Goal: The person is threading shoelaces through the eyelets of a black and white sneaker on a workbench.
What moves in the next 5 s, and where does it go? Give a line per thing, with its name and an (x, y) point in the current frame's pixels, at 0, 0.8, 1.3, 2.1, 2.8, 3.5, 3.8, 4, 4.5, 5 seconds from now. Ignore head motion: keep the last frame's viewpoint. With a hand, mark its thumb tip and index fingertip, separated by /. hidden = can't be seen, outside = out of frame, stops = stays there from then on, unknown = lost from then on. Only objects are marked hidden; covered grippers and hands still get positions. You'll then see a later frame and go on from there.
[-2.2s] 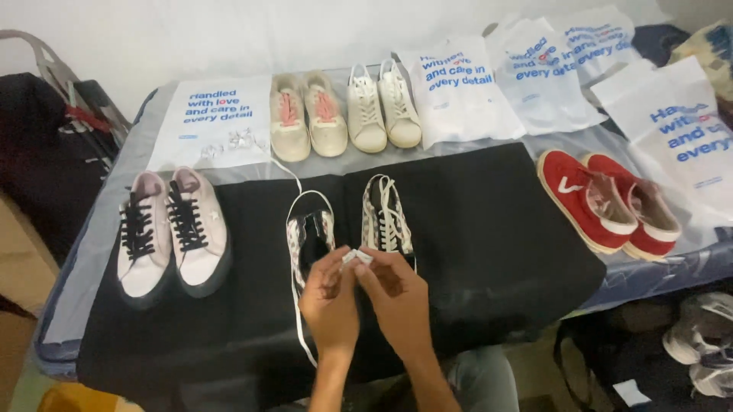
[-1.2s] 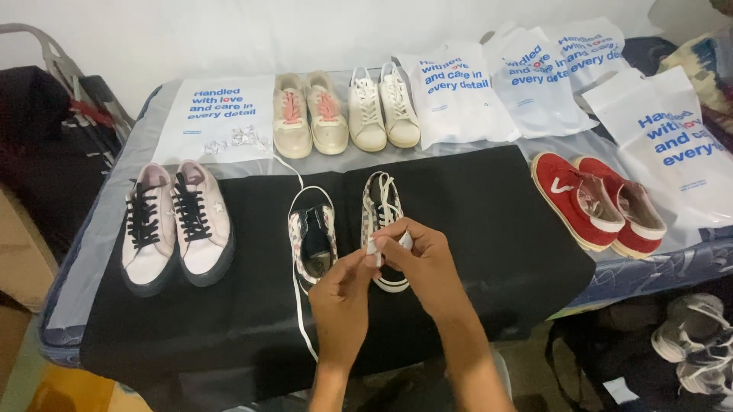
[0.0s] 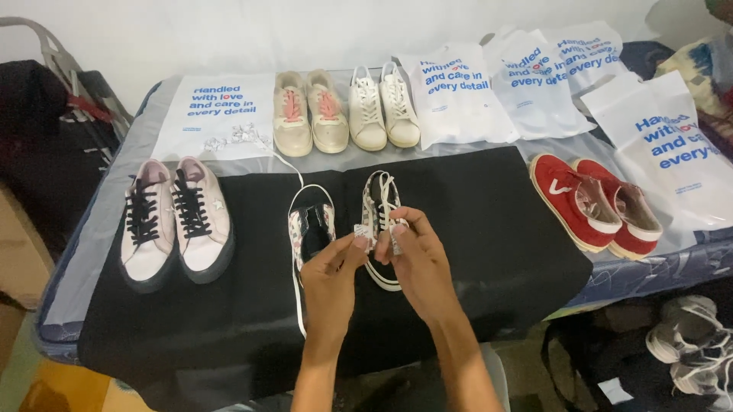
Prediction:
laced black-and-white checkered sneaker: (381, 217) (381, 217) (384, 227) (385, 226) (385, 226) (387, 227) (388, 224) (400, 222) (385, 202) (432, 200)
small white sachets: (378, 235) (372, 232) (408, 206) hidden hidden hidden hidden hidden hidden hidden
left hand: (361, 242)/(368, 234) (388, 241)/(380, 226) (400, 263)/(365, 227) (401, 276)/(373, 241) (401, 275)/(373, 241) (403, 279)/(372, 241) (408, 287)/(361, 239) (410, 288)/(364, 238) (324, 194)/(326, 166) (380, 121)/(426, 134)
right hand: (398, 228)/(389, 226) (379, 230)/(379, 215) (404, 209)/(396, 214) (378, 195)/(373, 199) (376, 195)/(376, 199) (408, 188)/(395, 191) (414, 183)/(393, 184) (427, 184)/(417, 177) (441, 222)/(444, 200) (489, 260)/(507, 232)

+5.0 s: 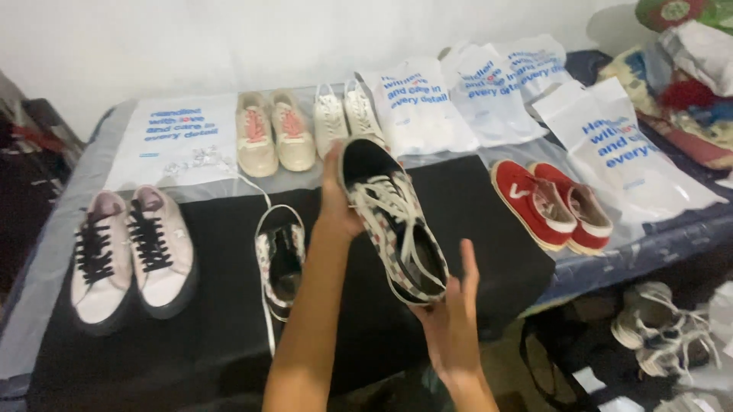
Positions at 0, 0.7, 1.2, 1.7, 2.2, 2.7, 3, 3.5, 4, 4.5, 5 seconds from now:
laced black-and-white checkered sneaker: (392, 220) (496, 223) (492, 223) (483, 224) stops
unlaced black-and-white checkered sneaker: (281, 259) (281, 259) (281, 259) (281, 259) (281, 259) (282, 264) (283, 263) (347, 272) (343, 281) (341, 282) (334, 286)
left hand: (336, 144)/(382, 154) (404, 216)/(424, 223) (403, 227)/(419, 229) (404, 231)/(419, 228) (282, 261)/(256, 237) (275, 268)/(253, 255) (268, 260)/(269, 262) (333, 269)/(331, 271) (312, 290)/(295, 278) (267, 307)/(271, 303) (263, 314)/(264, 312)
right hand: (449, 276)/(468, 244) (524, 244)/(526, 238) (524, 235)/(521, 234) (506, 238)/(519, 226) (367, 263)/(378, 239) (367, 258)/(379, 238) (368, 257)/(380, 238) (370, 258)/(381, 235) (379, 257)/(382, 236) (358, 281)/(356, 256) (348, 281)/(351, 260)

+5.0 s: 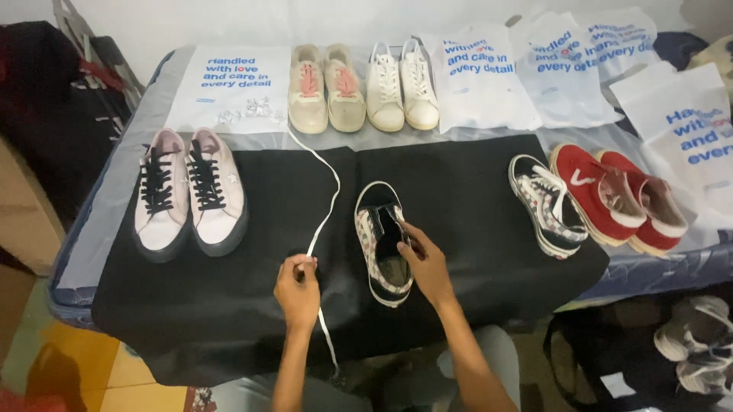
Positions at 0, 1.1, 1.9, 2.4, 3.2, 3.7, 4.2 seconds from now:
unlaced black-and-white checkered sneaker: (383, 243) (387, 235) (390, 240) (390, 240) (403, 230) (386, 240) (388, 244)
loose white shoelace: (312, 250) (318, 251) (367, 314) (379, 337) (407, 405) (399, 395) (387, 400)
left hand: (308, 260)/(310, 259) (316, 260)/(320, 257) (333, 318)/(339, 324) (361, 354)/(363, 386) (406, 400)/outside (401, 406)/outside (385, 395)/(396, 396)
right hand: (398, 239)/(401, 220) (409, 234)/(404, 217) (408, 304)/(419, 318) (405, 264)/(408, 273) (427, 189)/(403, 186) (386, 208)/(366, 220) (382, 239)/(352, 235)

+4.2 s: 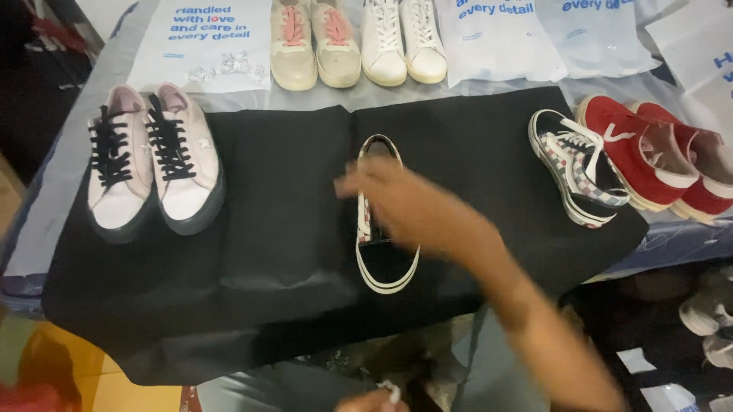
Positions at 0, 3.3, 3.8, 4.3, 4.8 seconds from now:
loose white shoelace: (393, 393) (392, 184) (388, 172) stops
left hand: (390, 391)/(402, 390) (88, 212)/(81, 197) (368, 235)/(360, 223) (379, 238)/(378, 229) (393, 238)/(396, 234)
right hand: (381, 209)/(342, 205) (698, 123)/(700, 95) (420, 227)/(421, 218) (414, 233)/(415, 226) (413, 238)/(412, 232)

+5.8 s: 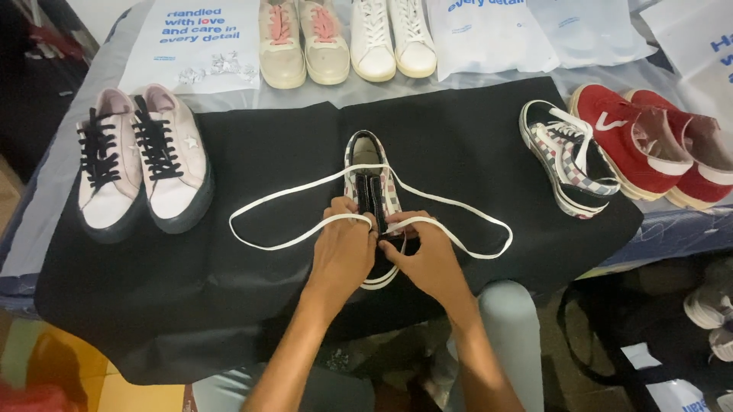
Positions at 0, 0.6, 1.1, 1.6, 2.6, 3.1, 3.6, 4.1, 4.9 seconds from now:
unlaced black-and-white checkered sneaker: (372, 208) (373, 208) (373, 208) (373, 208) (376, 209) (376, 209) (372, 209) (387, 180) (376, 232)
loose white shoelace: (366, 167) (368, 167) (369, 165) (369, 165) (369, 166) (369, 166) (384, 166) (361, 173) (303, 301)
left hand: (373, 235)/(370, 236) (366, 231)/(367, 232) (364, 219)/(366, 222) (373, 235)/(373, 228) (372, 227)/(363, 225) (374, 224)/(364, 221) (370, 160)/(361, 168) (313, 158)/(317, 185) (297, 230)/(301, 268)
right hand: (380, 247)/(385, 223) (381, 244)/(385, 219) (387, 239)/(388, 226) (387, 237)/(388, 236) (366, 272)/(388, 229) (368, 271)/(390, 229) (383, 260)/(408, 244) (444, 200)/(447, 184) (355, 149)/(342, 164)

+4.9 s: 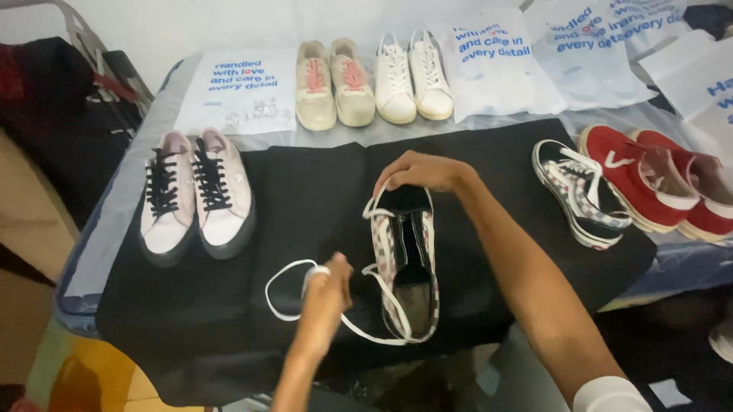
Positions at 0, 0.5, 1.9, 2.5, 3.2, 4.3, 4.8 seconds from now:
unlaced black-and-white checkered sneaker: (404, 259) (401, 260) (398, 249) (388, 286) (375, 267) stops
loose white shoelace: (344, 319) (329, 293) (339, 339) (354, 214) (496, 155) (548, 190) (547, 219)
left hand: (339, 255)/(342, 289) (384, 267)/(371, 298) (387, 195)/(368, 205) (369, 208)/(379, 227) (359, 202)/(363, 209) (363, 197)/(360, 184) (363, 194)/(358, 183)
right hand: (389, 185)/(377, 197) (374, 200)/(367, 200) (419, 288)/(418, 234) (415, 193)/(391, 183) (641, 68)/(648, 100) unknown

